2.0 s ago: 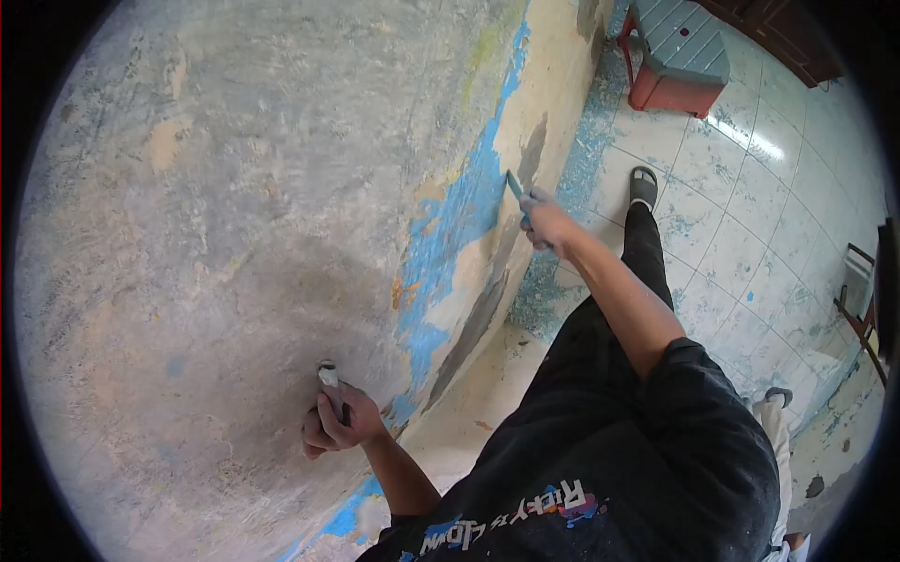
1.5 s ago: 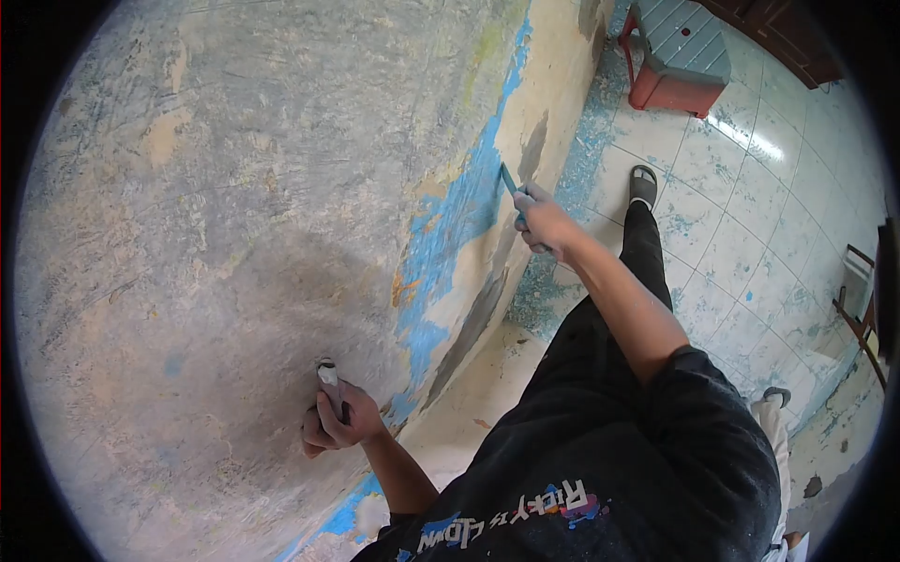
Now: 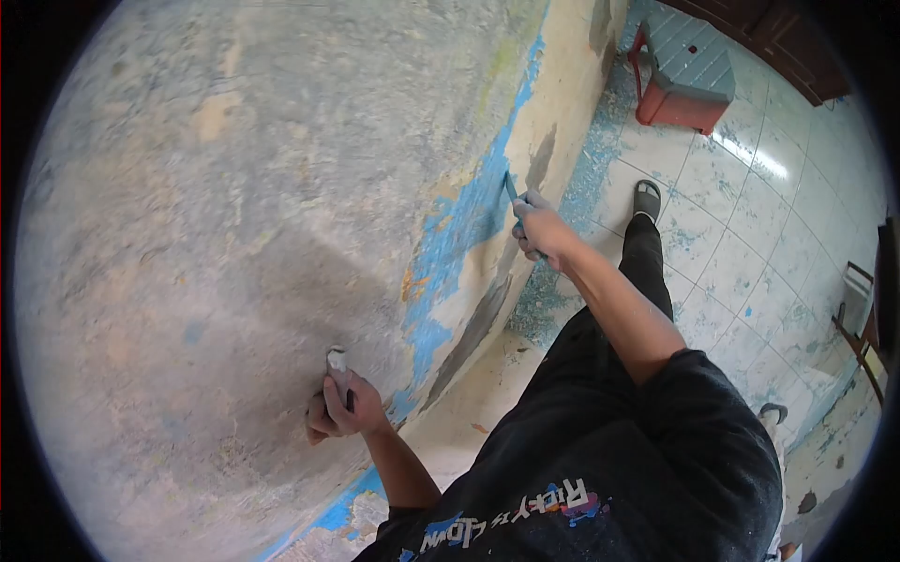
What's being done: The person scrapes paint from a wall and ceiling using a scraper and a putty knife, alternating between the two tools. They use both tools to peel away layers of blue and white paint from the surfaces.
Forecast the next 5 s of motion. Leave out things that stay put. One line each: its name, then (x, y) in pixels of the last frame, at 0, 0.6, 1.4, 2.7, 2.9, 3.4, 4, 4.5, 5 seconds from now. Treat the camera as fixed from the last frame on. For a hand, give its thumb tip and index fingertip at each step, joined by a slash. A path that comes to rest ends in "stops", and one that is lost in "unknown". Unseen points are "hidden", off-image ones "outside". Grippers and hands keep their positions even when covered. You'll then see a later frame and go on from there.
blue-handled putty knife: (517, 207) (523, 205) (524, 201) (530, 197) (556, 183) (535, 167) (532, 177) (532, 180) (527, 190)
gray metal scraper with dark grip: (340, 377) (349, 379) (350, 359) (359, 343) (354, 337) (387, 339) (394, 335) (389, 334) (382, 329)
left hand: (338, 368)/(327, 381) (344, 374)/(337, 382) (345, 355)/(339, 363) (358, 359)/(341, 353) (361, 353)/(338, 348) (401, 347)/(378, 354) (412, 338)/(386, 348) (406, 340)/(384, 350) (402, 333)/(377, 345)
right hand: (517, 202)/(515, 208) (522, 198)/(523, 204) (521, 196)/(520, 203) (525, 189)/(528, 197) (543, 185)/(555, 192) (538, 175)/(546, 159) (535, 185)/(545, 170) (533, 188)/(543, 174) (530, 198)/(537, 178)

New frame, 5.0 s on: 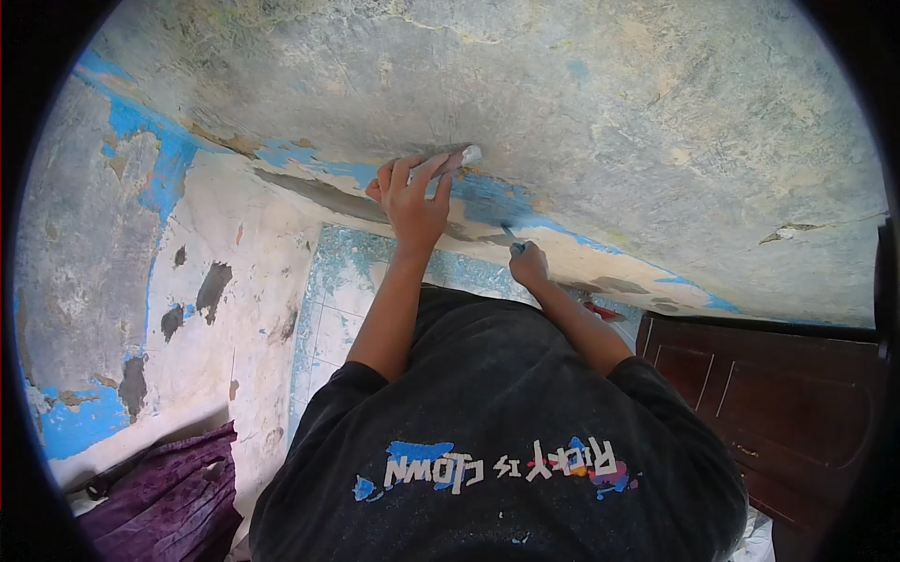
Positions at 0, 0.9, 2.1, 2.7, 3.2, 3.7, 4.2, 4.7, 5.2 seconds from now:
blue-handled putty knife: (515, 244) (496, 237) (489, 239) (485, 237) (480, 234) (484, 237) (478, 234) stops
gray metal scraper with dark grip: (456, 163) (411, 149) (379, 147) stops
left hand: (447, 178)/(443, 159) (404, 158)/(405, 142) (373, 156)/(375, 139) stops
right hand: (511, 248)/(522, 250) (492, 243)/(501, 248) (482, 245)/(491, 250) (478, 245)/(486, 250) (476, 242)/(483, 247) (476, 245)/(484, 250) (476, 245)/(483, 246) (466, 239)/(471, 243) (470, 245)/(472, 247)

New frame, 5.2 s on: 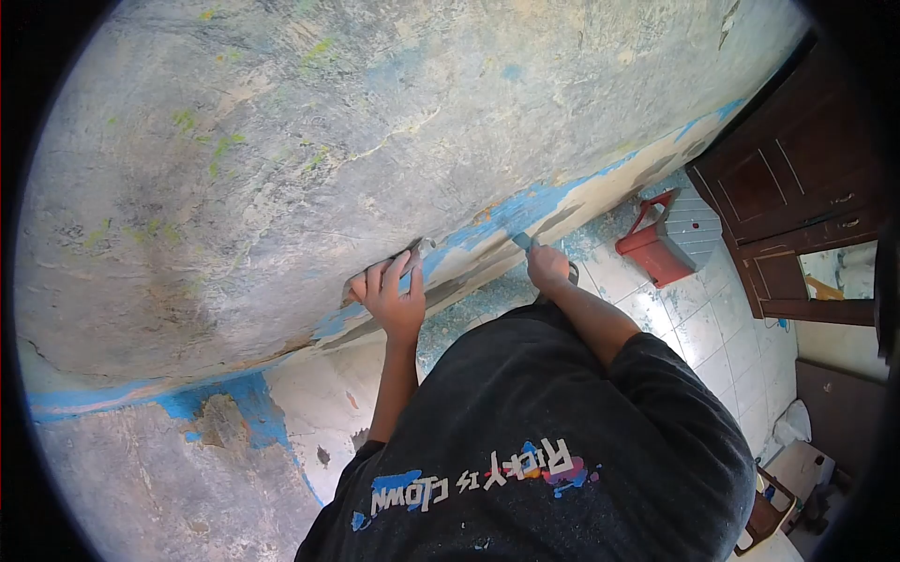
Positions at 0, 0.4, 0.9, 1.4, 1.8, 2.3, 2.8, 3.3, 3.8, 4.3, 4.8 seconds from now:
blue-handled putty knife: (527, 244) (529, 244) (528, 242) (543, 245) (542, 256) (553, 270) (514, 261) (503, 254) stops
gray metal scraper with dark grip: (413, 260) (416, 259) (414, 257) (414, 255) (415, 264) (448, 297) (364, 297) (355, 290) (360, 279) (380, 276) (392, 267)
left hand: (416, 267)/(406, 257) (416, 268)/(407, 256) (416, 267)/(407, 255) (415, 265)/(405, 255) (420, 272)/(409, 259) (447, 306)/(441, 294) (356, 303)/(354, 295) (343, 293)/(341, 286) (353, 284)/(349, 276) (374, 279)/(370, 272) (381, 268)/(380, 259)
right hand: (533, 255)/(536, 255) (534, 254)/(537, 251) (532, 252)/(539, 249) (545, 243)/(547, 256) (545, 247)/(544, 258) (556, 264)/(553, 272) (517, 254)/(513, 262) (507, 249)/(504, 258) (505, 247)/(501, 256) (510, 250)/(507, 257) (511, 253)/(509, 254)

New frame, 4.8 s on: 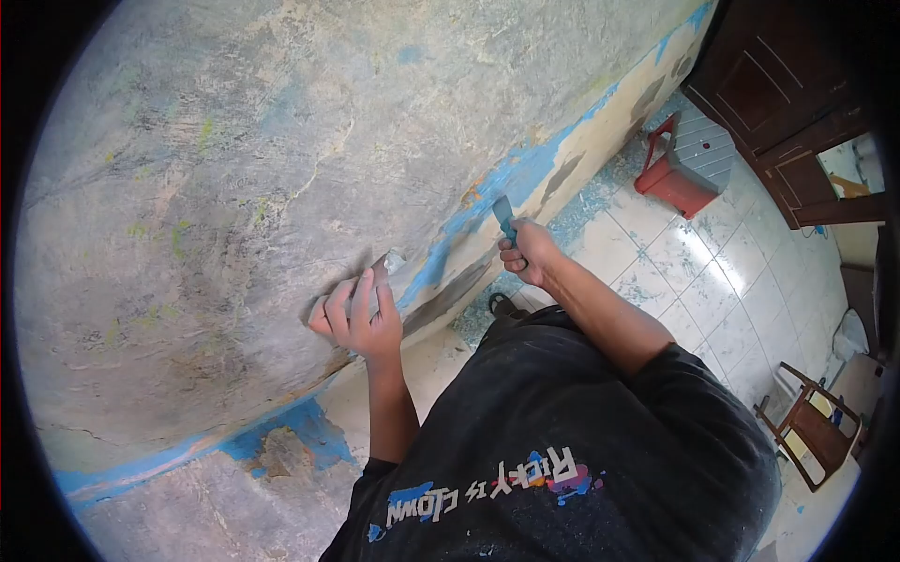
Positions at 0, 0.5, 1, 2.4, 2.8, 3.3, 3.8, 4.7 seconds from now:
gray metal scraper with dark grip: (382, 275) (386, 267) (386, 269) (404, 255) (403, 257) (401, 246) stops
left hand: (375, 279)/(367, 272) (376, 272)/(373, 264) (380, 271)/(378, 265) (390, 258)/(397, 255) (389, 261)/(393, 255) (389, 253)/(393, 249) stops

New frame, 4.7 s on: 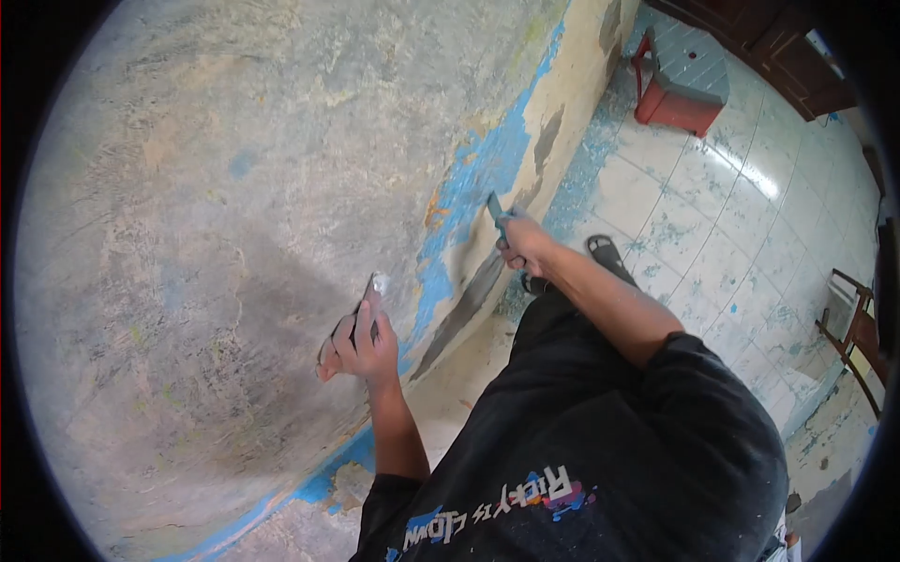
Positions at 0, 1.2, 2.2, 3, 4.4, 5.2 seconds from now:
blue-handled putty knife: (499, 218) (514, 210) stops
right hand: (501, 225)/(499, 224) (517, 208)/(514, 212) stops

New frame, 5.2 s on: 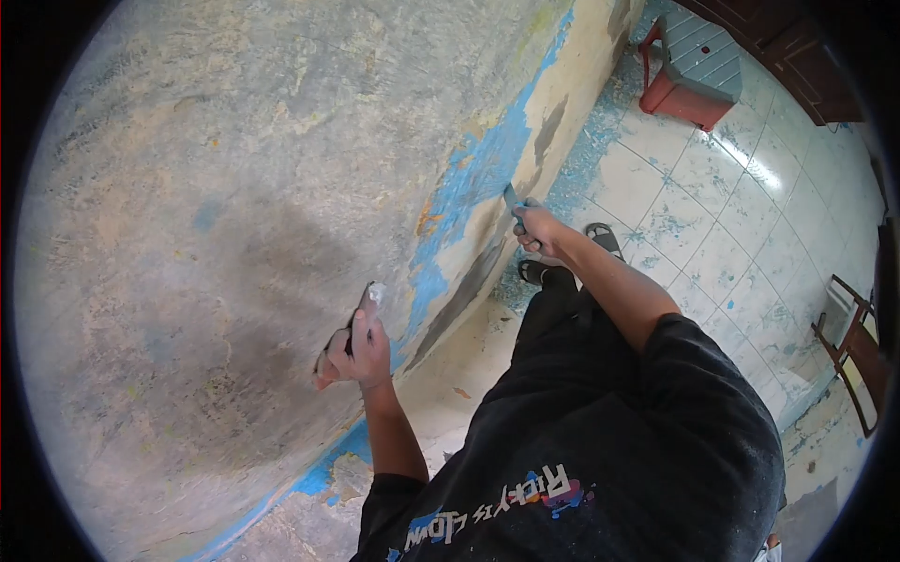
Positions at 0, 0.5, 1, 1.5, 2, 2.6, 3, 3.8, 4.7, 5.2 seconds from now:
blue-handled putty knife: (516, 209) (511, 214) (518, 203) (498, 204) (539, 260) (564, 145) (547, 161) (540, 152) (542, 154) (559, 116)
gray metal scraper with dark grip: (367, 309) (369, 308) (370, 306) (367, 320) (398, 360) (363, 305) (304, 312) (325, 276) stops
left hand: (362, 312)/(367, 316) (361, 313)/(366, 317) (363, 311)/(366, 313) (359, 329)/(358, 328) (394, 363)/(388, 367) (367, 307)/(346, 314) (312, 300)/(288, 313) (331, 263)/(312, 279) stops
right hand: (517, 210)/(516, 212) (508, 215)/(508, 214) (513, 203)/(515, 203) (495, 213)/(499, 212) (537, 269)/(537, 268) (561, 141)/(558, 154) (549, 165)/(552, 168) (535, 161)/(541, 161) (546, 158)/(554, 161) (554, 129)/(562, 133)

